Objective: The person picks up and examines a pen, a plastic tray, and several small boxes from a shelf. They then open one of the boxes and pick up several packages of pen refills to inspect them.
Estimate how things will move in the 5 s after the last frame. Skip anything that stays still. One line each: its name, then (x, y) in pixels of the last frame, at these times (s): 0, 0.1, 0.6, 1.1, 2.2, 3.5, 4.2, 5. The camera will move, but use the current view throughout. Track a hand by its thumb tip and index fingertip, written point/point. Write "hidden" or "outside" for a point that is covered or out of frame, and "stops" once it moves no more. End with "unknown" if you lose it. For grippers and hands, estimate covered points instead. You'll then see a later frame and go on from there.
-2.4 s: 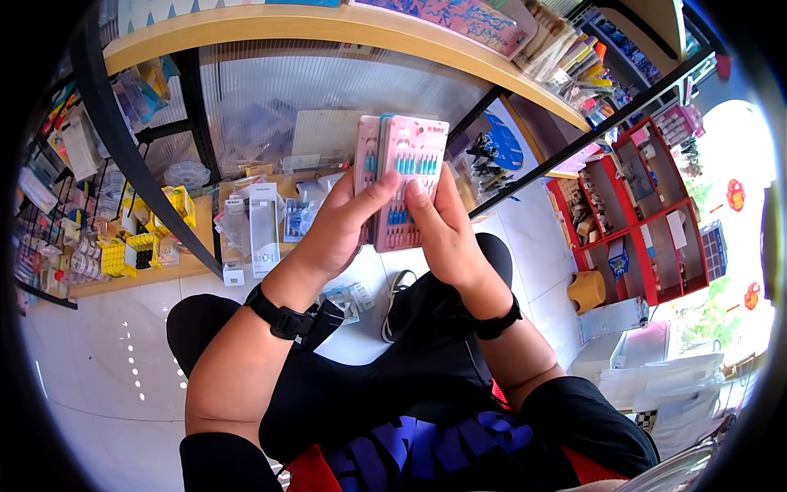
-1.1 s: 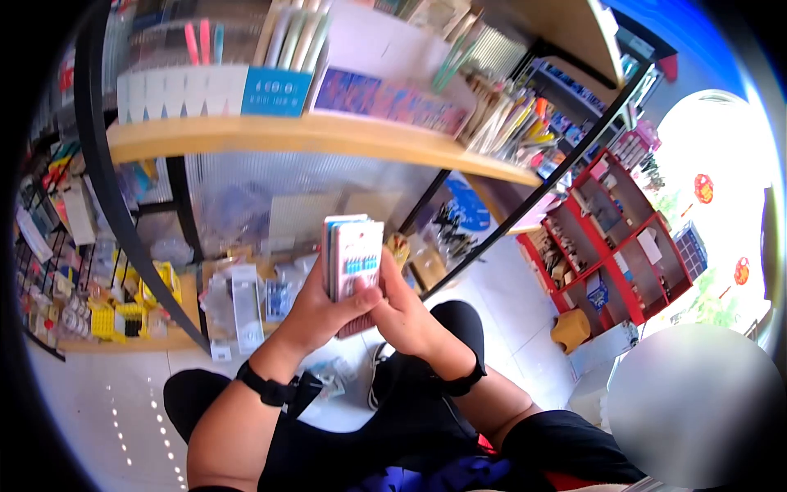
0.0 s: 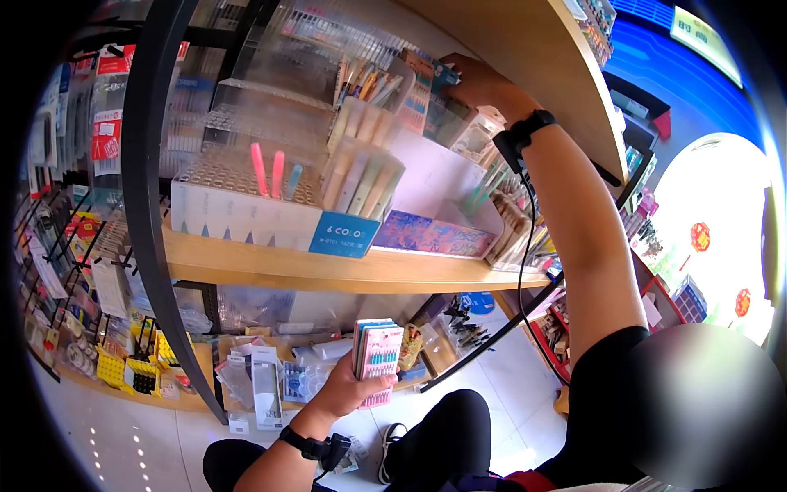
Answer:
stack of pen refill packs with pink cards: (378, 359) (376, 358) (374, 362) (372, 364) (365, 370) hidden hidden hidden
blue pen refill pack: (443, 89) (444, 87) (448, 97) (483, 91) (383, 396) (368, 373) (385, 362) (389, 359)
left hand: (393, 376)/(391, 348) (392, 375)/(391, 347) (390, 377)/(389, 348) (389, 380)/(388, 357) (354, 377)/(393, 370) (363, 364)/(348, 341) (401, 394)/(390, 347) (391, 371)/(380, 338)
right hand: (448, 86)/(443, 60) (450, 86)/(451, 62) (457, 86)/(458, 66) (505, 86)/(503, 64) (397, 384)/(383, 357) (369, 354)/(357, 357) (384, 343)/(365, 348) (391, 340)/(377, 340)

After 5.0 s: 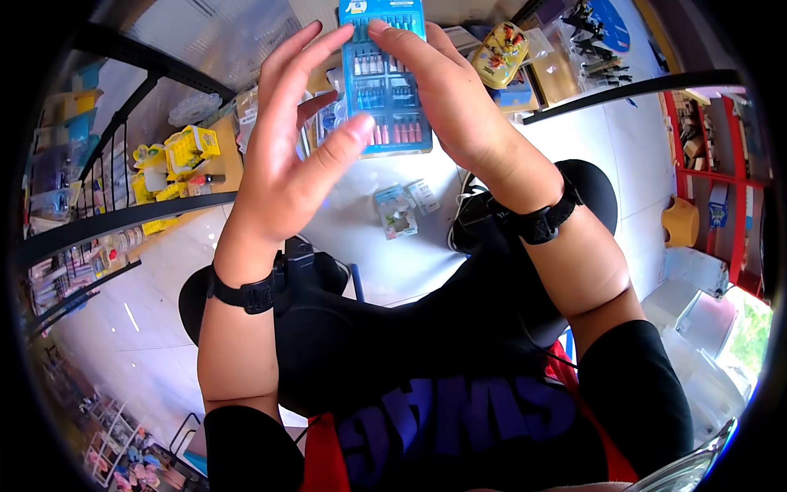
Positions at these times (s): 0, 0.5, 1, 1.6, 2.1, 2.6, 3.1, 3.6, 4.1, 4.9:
stack of pen refill packs with pink cards: hidden hidden hidden (410, 204) (398, 199) (385, 197) (383, 198) (380, 212) hidden hidden
blue pen refill pack: (386, 76) (385, 77) (362, 110) (351, 121) (333, 112) (317, 112) (316, 116) (333, 124) (349, 108) (348, 111)
left hand: (365, 118)/(340, 25) (378, 127)/(355, 33) (317, 73)/(292, 28) (286, 68)/(294, 46) (259, 66)/(264, 42) (252, 64)/(255, 43) (252, 66)/(255, 44) (275, 68)/(278, 44) (299, 80)/(345, 64) (348, 85)/(315, 48)
right hand: (380, 25)/(381, 34) (381, 28)/(373, 35) (342, 68)/(333, 74) (340, 74)/(332, 107) (351, 60)/(329, 99) (336, 83)/(332, 109) (332, 89)/(332, 112) (311, 135)/(327, 121) (348, 117)/(339, 79) (371, 66)/(352, 41)

